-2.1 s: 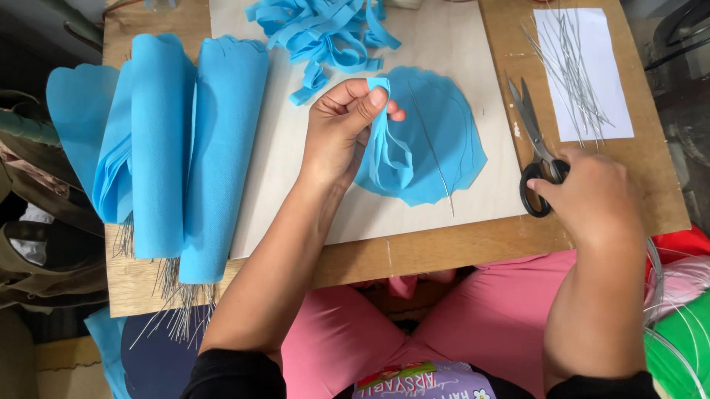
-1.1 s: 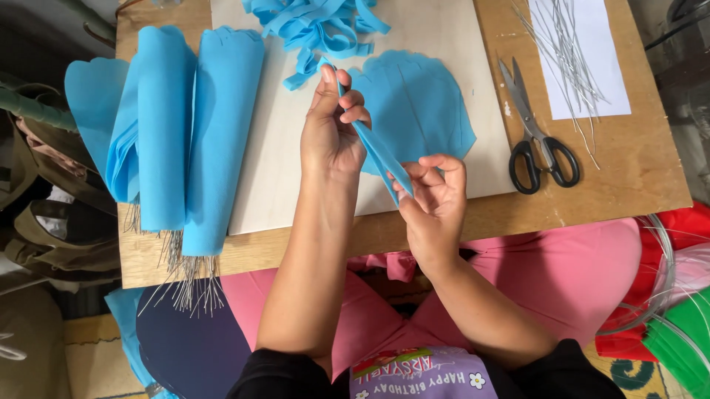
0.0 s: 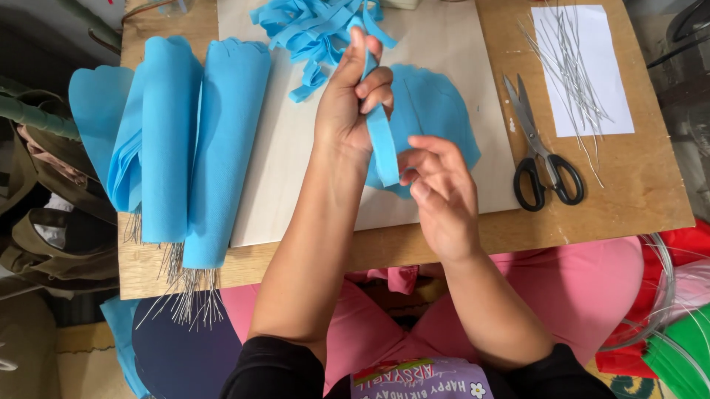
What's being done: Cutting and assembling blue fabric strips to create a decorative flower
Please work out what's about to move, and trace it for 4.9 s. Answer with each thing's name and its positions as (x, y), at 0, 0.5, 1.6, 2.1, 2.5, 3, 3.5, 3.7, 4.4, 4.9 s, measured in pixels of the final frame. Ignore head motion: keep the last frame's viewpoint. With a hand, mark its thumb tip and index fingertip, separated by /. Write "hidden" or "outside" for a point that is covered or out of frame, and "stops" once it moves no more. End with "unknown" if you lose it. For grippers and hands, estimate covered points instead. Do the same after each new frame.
bunch of folded blue fabric strips: (379, 131) (390, 127) (391, 139) (395, 134) (399, 142) (398, 140) (380, 132) (375, 132) (354, 151) (435, 207)
left hand: (355, 38)/(362, 39) (375, 34)/(381, 44) (362, 54)/(363, 55) (403, 49)/(408, 51) (413, 56)/(417, 56) (407, 50)/(410, 48) (351, 39)/(359, 51) (334, 44)/(346, 52) (280, 131)/(286, 126) (394, 273)/(388, 271)
right hand: (413, 185)/(409, 144) (402, 169)/(390, 164) (402, 180)/(407, 181) (409, 151)/(406, 171) (403, 147)/(389, 174) (402, 158)/(397, 192) (402, 181)/(395, 203) (403, 186)/(393, 202) (420, 177)/(423, 174) (470, 178)/(483, 168)

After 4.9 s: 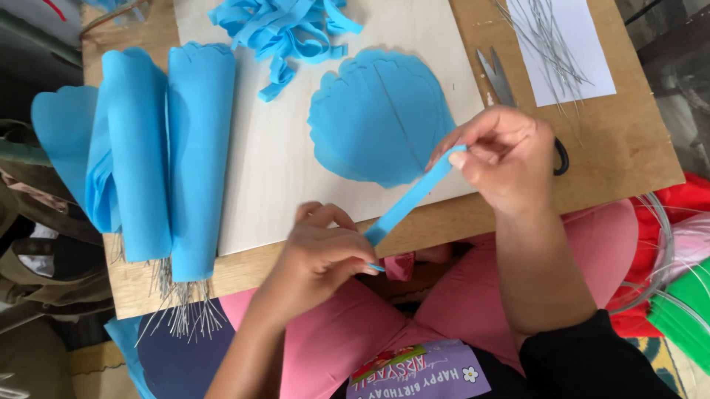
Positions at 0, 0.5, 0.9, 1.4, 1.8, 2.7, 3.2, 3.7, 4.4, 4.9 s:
black-handled scissors: (505, 98) (505, 98) (505, 98) (505, 98) (518, 119) (546, 125) (539, 144) (555, 205) (473, 208) (474, 197)
bunch of folded blue fabric strips: (413, 197) (405, 203) (425, 179) (431, 183) (380, 206) (365, 173) (353, 141) (365, 124) (385, 115) (392, 120)
left hand: (377, 269)/(371, 267) (437, 222)/(420, 152) (419, 184)/(431, 176) (425, 188)/(439, 174) (384, 162)/(407, 167) (334, 126)/(355, 125) (307, 76)/(315, 61) (313, 45)/(327, 25) (355, 59)/(379, 49) (374, 86)/(402, 82)
right hand: (446, 163)/(458, 151) (414, 181)/(425, 185) (440, 194)/(456, 158) (446, 172)/(444, 173) (504, 151)/(521, 136) (552, 169)/(554, 127) (612, 167)/(538, 165) (636, 239)/(520, 236) (581, 280)/(454, 238) (573, 270)/(447, 220)

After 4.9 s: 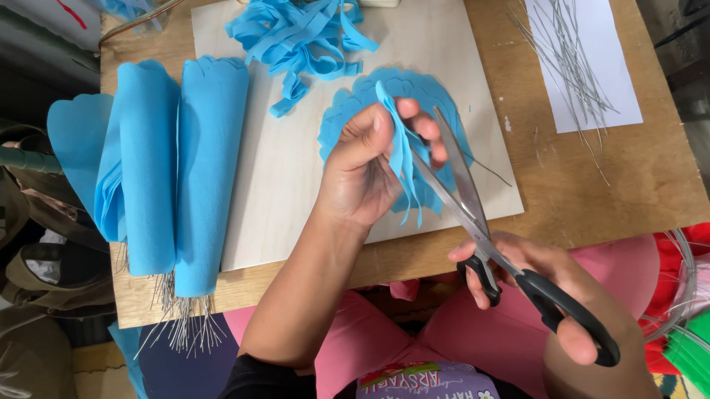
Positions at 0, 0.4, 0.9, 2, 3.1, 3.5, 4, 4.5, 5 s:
black-handled scissors: (485, 244) (470, 250) (472, 243) (494, 226) (494, 201) (487, 192) (484, 192) (566, 175) (555, 121)
bunch of folded blue fabric strips: (402, 153) (394, 164) (407, 163) (391, 178) (392, 182) (390, 180) (391, 178) (406, 184) (359, 142)
left hand: (385, 118)/(414, 114) (375, 134)/(392, 123) (386, 135)/(418, 78) (405, 147)/(428, 121) (426, 158)/(421, 166) (430, 154)/(423, 161) (435, 152)/(424, 160) (438, 162)/(422, 167) (355, 80)/(357, 90)
right hand: (592, 347)/(455, 259) (560, 359)/(446, 259) (549, 349)/(443, 250) (596, 343)/(459, 237) (585, 305)/(461, 213) (572, 289)/(465, 214) (533, 279)/(463, 211) (583, 240)/(518, 180) (537, 150)/(567, 126)

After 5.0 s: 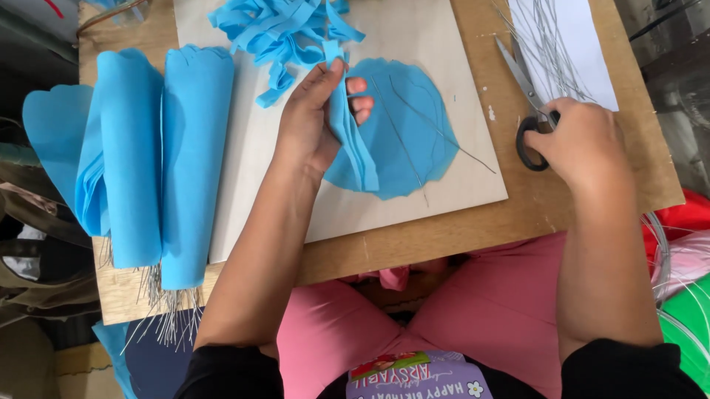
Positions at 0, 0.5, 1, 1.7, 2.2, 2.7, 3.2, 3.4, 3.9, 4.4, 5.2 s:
black-handled scissors: (537, 105) (573, 132) stops
bunch of folded blue fabric strips: (347, 127) (353, 125) (414, 136) (414, 136) (410, 106) (446, 101) (469, 68) (470, 54) (469, 62) (461, 70) (455, 57)
short blue fabric strip: hidden hidden (434, 121) (444, 98) stops
thin metal wire: (440, 133) (440, 133) (444, 118) (448, 104) hidden hidden hidden (454, 69) stops
left hand: (342, 63)/(344, 74) (336, 74)/(335, 87) (325, 81)/(310, 58) (344, 94)/(344, 70) stops
right hand: (520, 135)/(548, 112) (357, 131)/(377, 99) (428, 114)/(441, 113) (432, 105)/(436, 94) (419, 123)/(435, 119) (432, 74)/(441, 84) (455, 69)/(457, 73) (460, 68)/(461, 74) (460, 73)/(466, 80) (446, 81)/(453, 86) (439, 60)/(454, 79)

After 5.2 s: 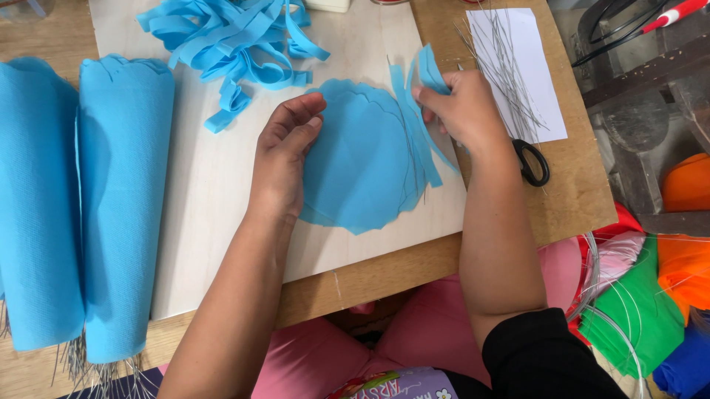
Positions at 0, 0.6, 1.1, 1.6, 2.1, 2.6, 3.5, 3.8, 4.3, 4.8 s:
bunch of folded blue fabric strips: (430, 89) (442, 98) (463, 101) (482, 97) (487, 94) (468, 94) (465, 97) (465, 97) (486, 88) (447, 138)
short blue fabric strip: (415, 127) (415, 127) (415, 127) (412, 130) (423, 132) (435, 162) stops
short blue fabric strip: hidden hidden hidden hidden hidden hidden (443, 146) (429, 136) (427, 122) (450, 125)
left hand: (316, 123)/(319, 100) (317, 125)/(320, 101) (387, 94)/(381, 73) (407, 70)/(404, 66) (420, 59)/(444, 45) (457, 57)/(445, 50) (440, 123)/(445, 83) (420, 101)/(418, 82) (418, 83)/(419, 62) (432, 83)/(456, 55)
right hand: (414, 91)/(430, 111) (431, 90)/(426, 96) (444, 79)/(451, 88) (462, 70)/(467, 80) (466, 70)/(487, 88) (442, 84)/(453, 89) (454, 72)/(446, 84) (454, 73)/(442, 82) (472, 63)/(464, 70) (440, 80)/(443, 73)

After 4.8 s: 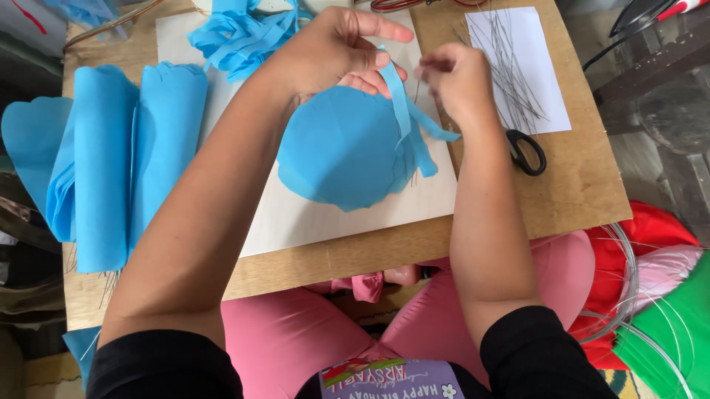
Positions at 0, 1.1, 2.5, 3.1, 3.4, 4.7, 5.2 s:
bunch of folded blue fabric strips: (427, 122) (409, 113) (366, 160) (369, 160) (360, 187) (343, 209) (343, 209)
short blue fabric strip: (397, 95) (400, 95) (419, 100) stops
curled blue fabric strip: (248, 101) (248, 101) (248, 101) (250, 84) (231, 107) (322, 261) (398, 262)
left hand: (389, 63)/(411, 40) (383, 67)/(384, 66) (289, 73)/(279, 54) (254, 94)/(238, 85) (230, 108)/(229, 102) (249, 226)/(252, 228) (336, 279)/(334, 243)
right hand: (417, 69)/(420, 63) (413, 108)/(419, 104) (369, 175)/(385, 171) (375, 175)/(386, 168) (364, 185)/(375, 173) (404, 280)/(400, 283) (428, 278)/(422, 276)

